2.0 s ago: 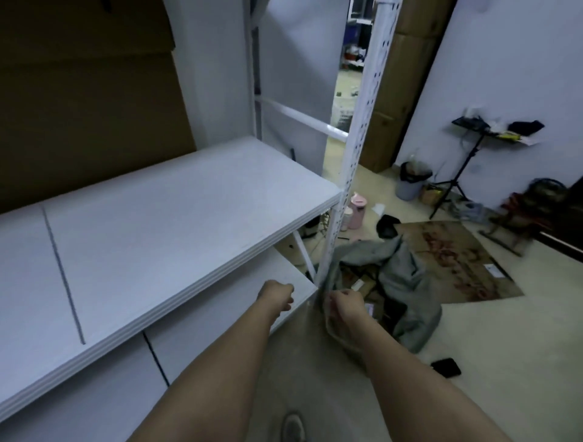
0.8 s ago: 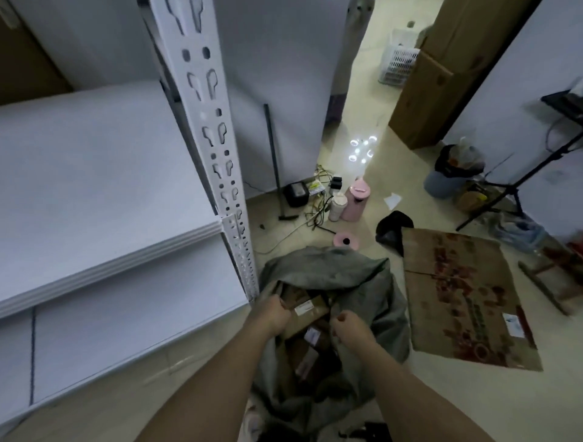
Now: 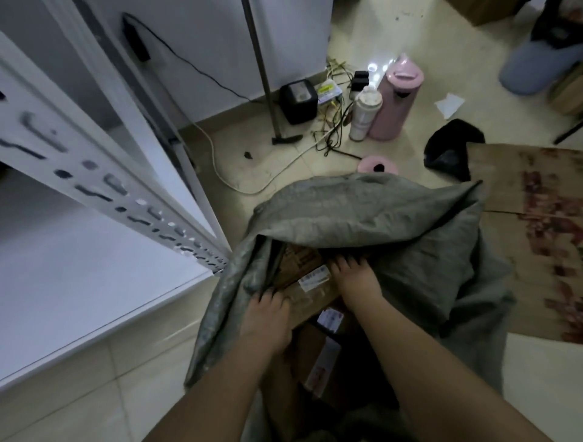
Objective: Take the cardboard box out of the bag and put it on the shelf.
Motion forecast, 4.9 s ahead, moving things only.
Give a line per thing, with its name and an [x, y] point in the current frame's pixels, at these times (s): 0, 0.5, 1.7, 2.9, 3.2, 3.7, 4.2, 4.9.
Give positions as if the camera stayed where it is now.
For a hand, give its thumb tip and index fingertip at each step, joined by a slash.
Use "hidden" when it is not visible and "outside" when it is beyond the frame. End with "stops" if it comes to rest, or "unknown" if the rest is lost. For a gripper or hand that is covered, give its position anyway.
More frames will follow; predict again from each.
left hand: [289, 321]/[288, 290] [262, 314]/[260, 284] unknown

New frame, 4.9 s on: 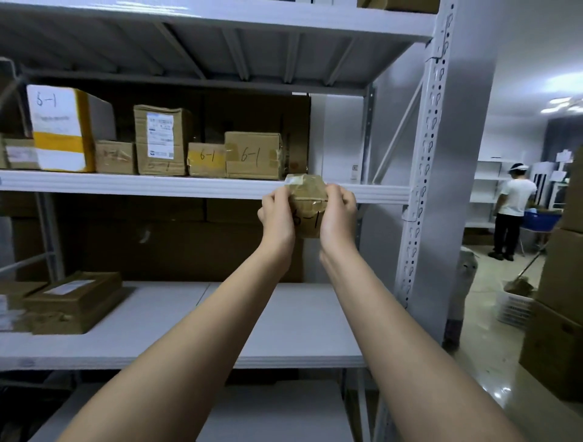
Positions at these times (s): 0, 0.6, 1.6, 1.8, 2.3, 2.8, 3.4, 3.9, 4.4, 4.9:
small taped cardboard box marked 6-1: [307, 204] [306, 169] [303, 171] [300, 171] [294, 170] [293, 169] [291, 169] hidden hidden hidden
left hand: [289, 191]/[297, 197] [305, 169]/[303, 161] [290, 170]/[290, 173] [285, 171]/[284, 180] [285, 171]/[283, 180] [284, 172]/[283, 178] [300, 202]/[306, 191] [338, 300]/[348, 283] [412, 420]/[411, 403] outside
right hand: [328, 189]/[323, 187] [310, 160]/[320, 148] [303, 166]/[307, 159] [299, 166]/[305, 160] [299, 170]/[302, 160] [300, 170]/[301, 160] [316, 161]/[313, 157] [370, 281]/[371, 269] [463, 434]/[460, 423] outside

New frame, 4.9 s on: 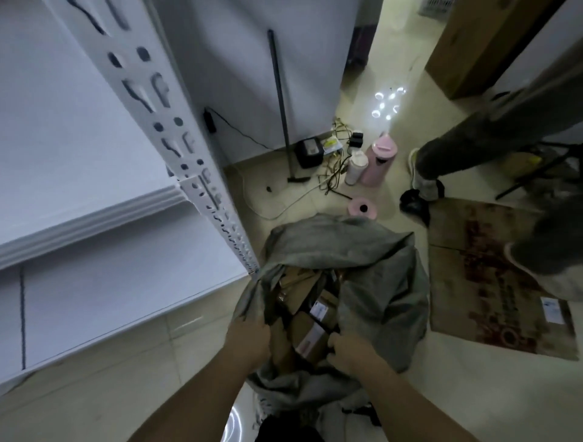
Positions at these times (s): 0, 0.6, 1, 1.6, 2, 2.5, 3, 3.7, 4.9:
tall cardboard box marked 6-1 with Chinese writing: [280, 344] [280, 344] [262, 338] [285, 332] [302, 298] [331, 274] [333, 234] [336, 202] [372, 191]
gray-green woven sack: [332, 308] [332, 308] [327, 296] [330, 297] [352, 344] stops
left hand: [264, 342]/[260, 328] [272, 333]/[269, 318] [254, 336]/[250, 325] [264, 339]/[258, 315] [299, 336]/[275, 279] [307, 312]/[281, 236] [306, 258]/[308, 285] [345, 184]/[307, 203] [361, 189]/[319, 161]
right hand: [328, 349]/[331, 338] [283, 339]/[285, 323] [253, 341]/[264, 313] [283, 329]/[303, 304] [322, 276]/[342, 277] [407, 204]/[398, 233] [373, 177]/[344, 209] [415, 153]/[385, 162] [426, 177]/[382, 190]

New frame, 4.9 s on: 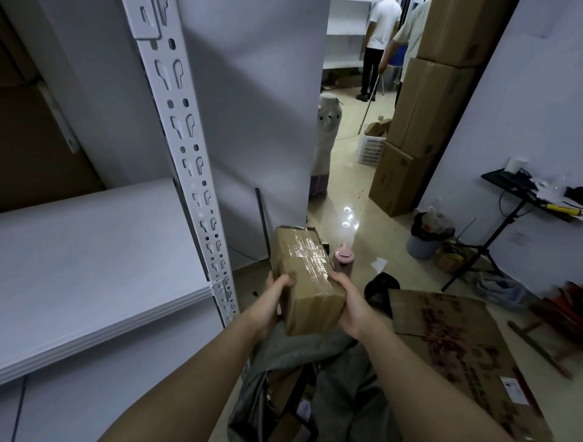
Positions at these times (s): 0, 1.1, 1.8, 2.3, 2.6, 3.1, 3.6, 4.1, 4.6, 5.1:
tall cardboard box marked 6-1 with Chinese writing: [307, 280] [295, 285] [180, 346] outside hidden hidden hidden hidden hidden outside
left hand: [297, 278]/[283, 268] [290, 268]/[274, 271] [182, 324]/[157, 311] outside unknown
right hand: [325, 272]/[313, 279] [301, 291]/[323, 279] [198, 323]/[207, 325] outside outside unknown

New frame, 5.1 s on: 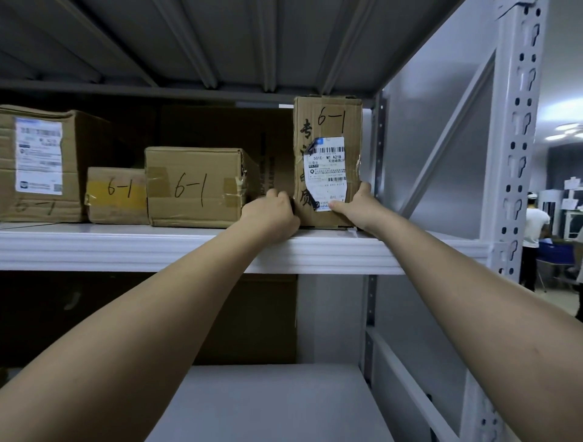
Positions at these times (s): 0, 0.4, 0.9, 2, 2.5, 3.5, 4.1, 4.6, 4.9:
left hand: [290, 212]/[280, 194] [292, 212]/[285, 187] [297, 201]/[296, 195] outside outside outside outside outside outside
right hand: [333, 200]/[357, 186] [331, 200]/[357, 188] [358, 178]/[378, 170] outside outside outside outside outside outside

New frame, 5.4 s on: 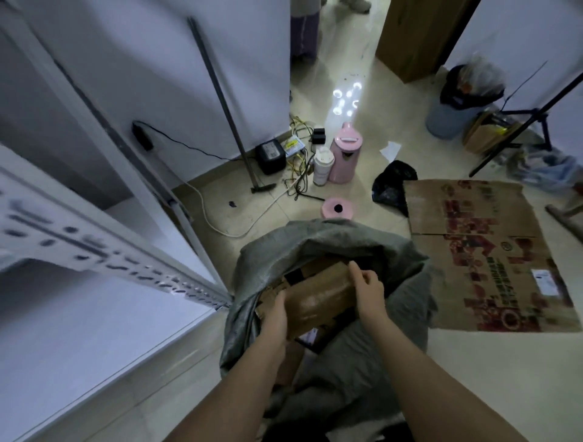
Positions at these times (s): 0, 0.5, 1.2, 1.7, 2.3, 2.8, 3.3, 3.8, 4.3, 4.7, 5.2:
cardboard box marked 6-2 with white label: [319, 298] [319, 295] [266, 260] [286, 243] outside [319, 319] outside hidden hidden hidden hidden
left hand: [284, 288]/[291, 301] [283, 300]/[256, 303] [261, 370]/[249, 237] [193, 222]/[185, 236] outside/[292, 331] [314, 360]/[271, 332] outside unknown
right hand: [351, 263]/[353, 270] [377, 286]/[379, 279] [348, 202]/[300, 264] [335, 260]/[333, 244] [358, 394]/[288, 268] [409, 208]/[351, 263] [47, 339]/[99, 356] unknown

